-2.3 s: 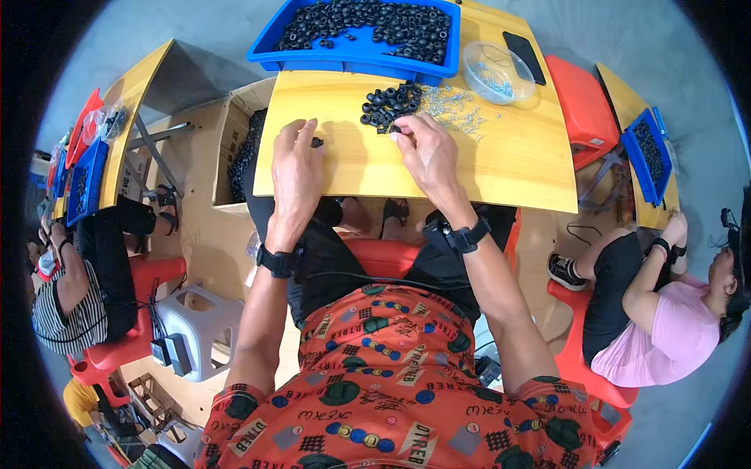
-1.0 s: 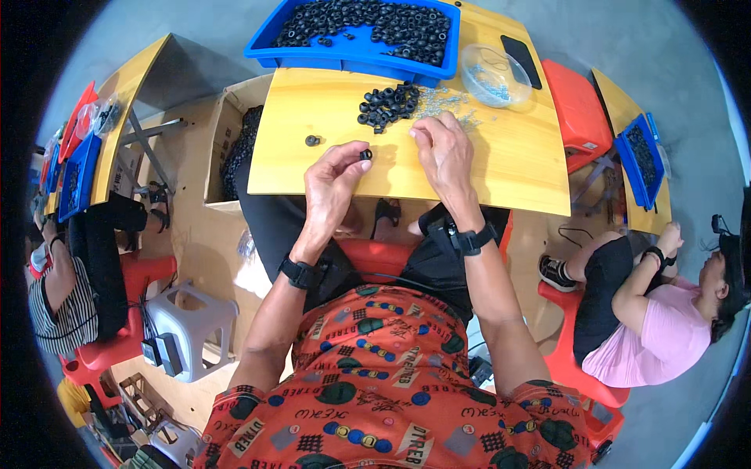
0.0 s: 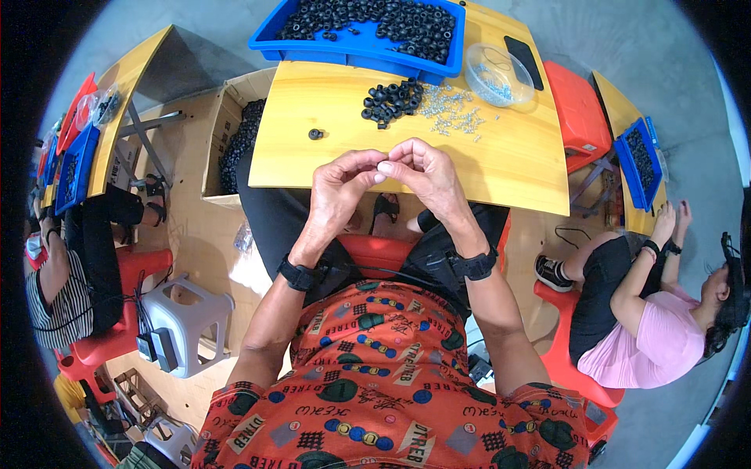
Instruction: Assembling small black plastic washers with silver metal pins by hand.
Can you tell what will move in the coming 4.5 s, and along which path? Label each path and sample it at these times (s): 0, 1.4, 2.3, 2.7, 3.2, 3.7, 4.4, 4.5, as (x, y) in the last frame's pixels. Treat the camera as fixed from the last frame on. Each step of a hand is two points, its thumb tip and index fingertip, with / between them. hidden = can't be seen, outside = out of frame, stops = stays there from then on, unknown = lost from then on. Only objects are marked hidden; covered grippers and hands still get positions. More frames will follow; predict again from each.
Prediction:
black plastic washer: hidden (374, 157) (382, 165) (381, 169) (382, 177) (376, 176) (378, 186) (377, 190)
small black plastic insert: hidden (391, 157) (390, 164) (388, 169) (388, 176) hidden hidden hidden
left hand: (378, 177)/(381, 161) (371, 170)/(371, 152) (379, 176)/(382, 159) (377, 182)/(383, 164) (380, 187)/(385, 171) (370, 187)/(380, 166) (377, 196)/(387, 177) (378, 199)/(387, 181)
right hand: (382, 168)/(387, 164) (398, 160)/(394, 158) (396, 169)/(395, 166) (393, 170)/(390, 169) (391, 177)/(391, 176) (384, 178)/(377, 159) (384, 184)/(376, 156) (385, 187)/(376, 159)

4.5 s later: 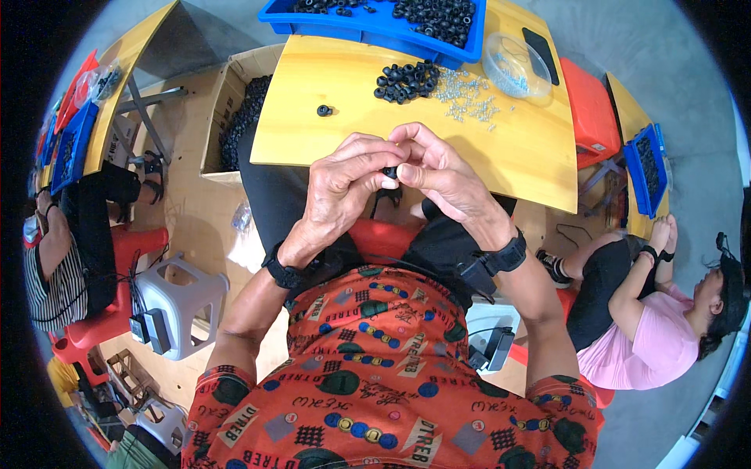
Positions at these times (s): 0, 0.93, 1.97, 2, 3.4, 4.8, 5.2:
black plastic washer: (390, 172) (299, 110) stops
black plastic washer: hidden hidden (377, 96) (376, 95) (404, 137) (370, 137) (382, 137)
small black plastic insert: hidden hidden hidden hidden hidden (396, 101) (406, 133)
left hand: (389, 182)/(400, 163) (294, 122)/(296, 102) (373, 106)/(376, 90) (373, 106)/(376, 90) (399, 147)/(400, 125) (367, 149)/(365, 129) (379, 151)/(378, 131)
right hand: (398, 170)/(390, 140) (403, 161)/(401, 154) (462, 131)/(463, 125) (462, 131)/(463, 124) (425, 144)/(427, 138) (401, 112)/(405, 104) (410, 139)/(408, 133)

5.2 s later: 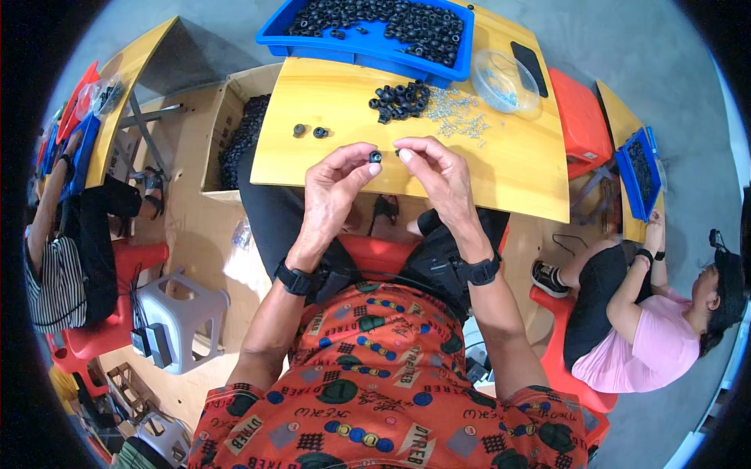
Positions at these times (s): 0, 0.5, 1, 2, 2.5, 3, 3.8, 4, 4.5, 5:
black plastic washer: (375, 157) (394, 167) (392, 169) (390, 183) (390, 192) (390, 202) (398, 226) (397, 229) (385, 220) (383, 210)
small black plastic insert: (398, 152) (403, 164) (397, 168) hidden hidden hidden hidden hidden hidden hidden
left hand: (373, 171)/(371, 151) (391, 180)/(391, 163) (389, 182)/(390, 164) (386, 196)/(394, 177) (385, 201)/(397, 185) (385, 209)/(399, 193) (388, 233)/(404, 217) (393, 244)/(404, 224) (389, 234)/(393, 218) (381, 219)/(387, 197)
right hand: (402, 158)/(400, 153) (409, 164)/(405, 164) (402, 167)/(399, 166) (399, 190)/(394, 175) (399, 196)/(395, 179) (396, 205)/(398, 189) (406, 221)/(409, 211) (412, 231)/(409, 210) (399, 226)/(400, 211) (397, 217)/(396, 196)

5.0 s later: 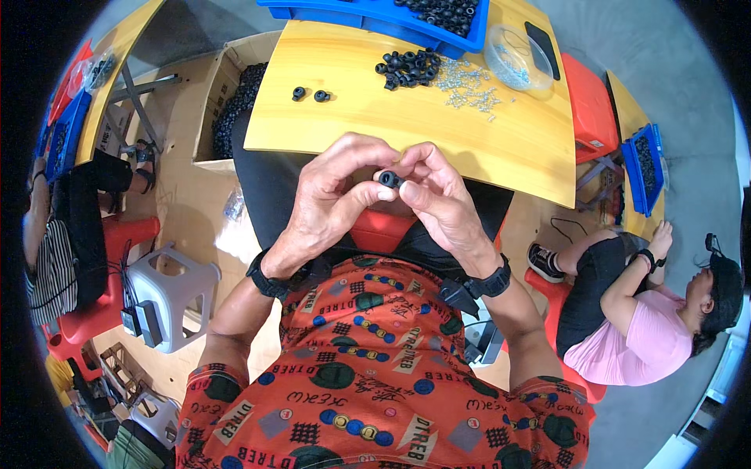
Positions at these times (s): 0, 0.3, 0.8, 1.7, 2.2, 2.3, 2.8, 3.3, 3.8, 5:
black plastic washer: (388, 179) (389, 190) (387, 197) (382, 204) (391, 244) (390, 245) (286, 100) hidden hidden hidden
left hand: (386, 189)/(393, 166) (385, 202)/(394, 180) (380, 205)/(393, 187) (379, 218)/(395, 194) (391, 250)/(402, 228) (394, 253)/(403, 232) (282, 114)/(286, 94) (322, 106)/(329, 89) (289, 73)/(289, 54) (354, 109)/(352, 95)
right hand: (404, 187)/(403, 165) (399, 201)/(402, 168) (397, 203)/(401, 189) (394, 217)/(397, 180) (397, 249)/(405, 214) (401, 249)/(410, 217) (395, 184)/(394, 169) (400, 201)/(395, 194) (400, 204)/(395, 201) (486, 123)/(493, 118)

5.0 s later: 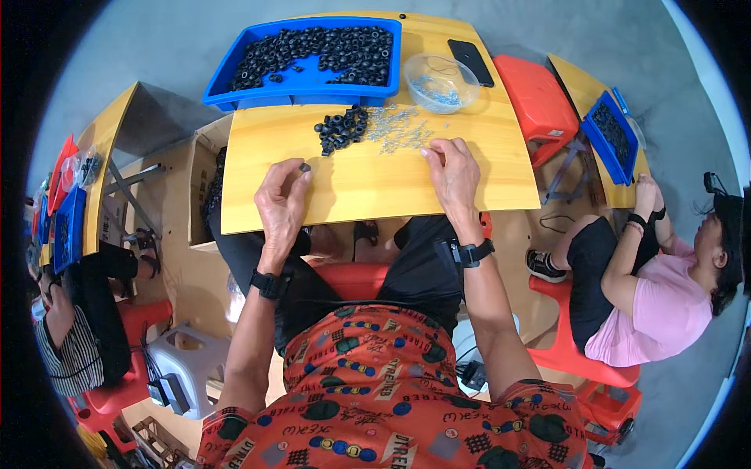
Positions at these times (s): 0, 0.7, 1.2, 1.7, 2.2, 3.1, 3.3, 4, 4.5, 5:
black plastic washer: (305, 168) (324, 181) (330, 193) (312, 179) (304, 174) (333, 189) (334, 191) (332, 200) (330, 207) (325, 212)
small black plastic insert: hidden hidden hidden hidden hidden (346, 188) (345, 192) (341, 198) (339, 205) hidden
silver metal pin: (422, 149) (349, 179) (332, 194) hidden hidden hidden hidden hidden hidden hidden
left hand: (305, 179)/(300, 167) (325, 195)/(320, 176) (331, 205)/(329, 189) (314, 191)/(310, 178) (306, 186)/(301, 172) (334, 203)/(330, 184) (334, 206)/(332, 186) (333, 212)/(333, 192) (327, 218)/(331, 202) (322, 222)/(327, 205)
right hand: (428, 156)/(434, 149) (353, 184)/(352, 176) (341, 195)/(340, 192) (364, 165)/(364, 158) (331, 158)/(329, 153) (354, 195)/(350, 185) (352, 197)/(347, 190) (346, 202)/(342, 195) (342, 209)/(339, 202) (334, 214)/(323, 189)

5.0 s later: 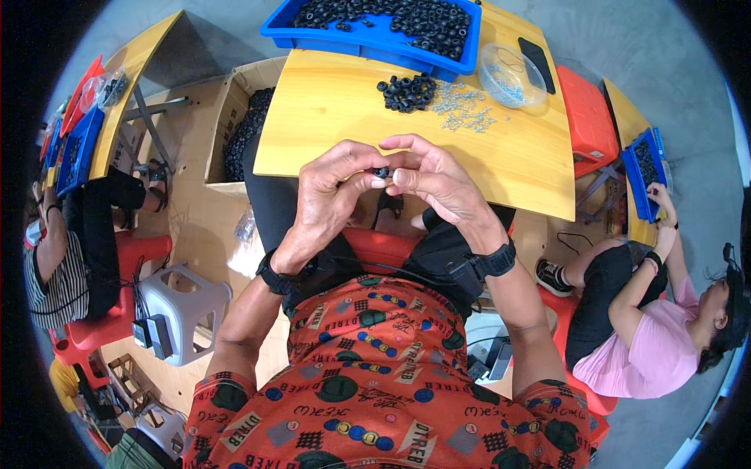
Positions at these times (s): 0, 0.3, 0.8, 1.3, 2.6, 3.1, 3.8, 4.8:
black plastic washer: (381, 172) (380, 177) (387, 177) (384, 194) (312, 122) stops
pile of black plastic washers: (407, 93) (407, 93) (407, 93) (407, 93) (407, 93) (411, 106) stops
left hand: (373, 182)/(386, 166) (369, 185)/(385, 167) (379, 184)/(393, 166) (380, 203)/(396, 185) (380, 104)/(378, 77) (414, 138)/(419, 108) (369, 128)/(371, 112) (401, 128)/(405, 114)
right hand: (392, 176)/(381, 148) (391, 177)/(378, 150) (395, 177)/(384, 148) (391, 196)/(383, 168) (423, 127)/(424, 116) (427, 148)/(426, 141) (436, 142)/(439, 127) (452, 137)/(453, 125)

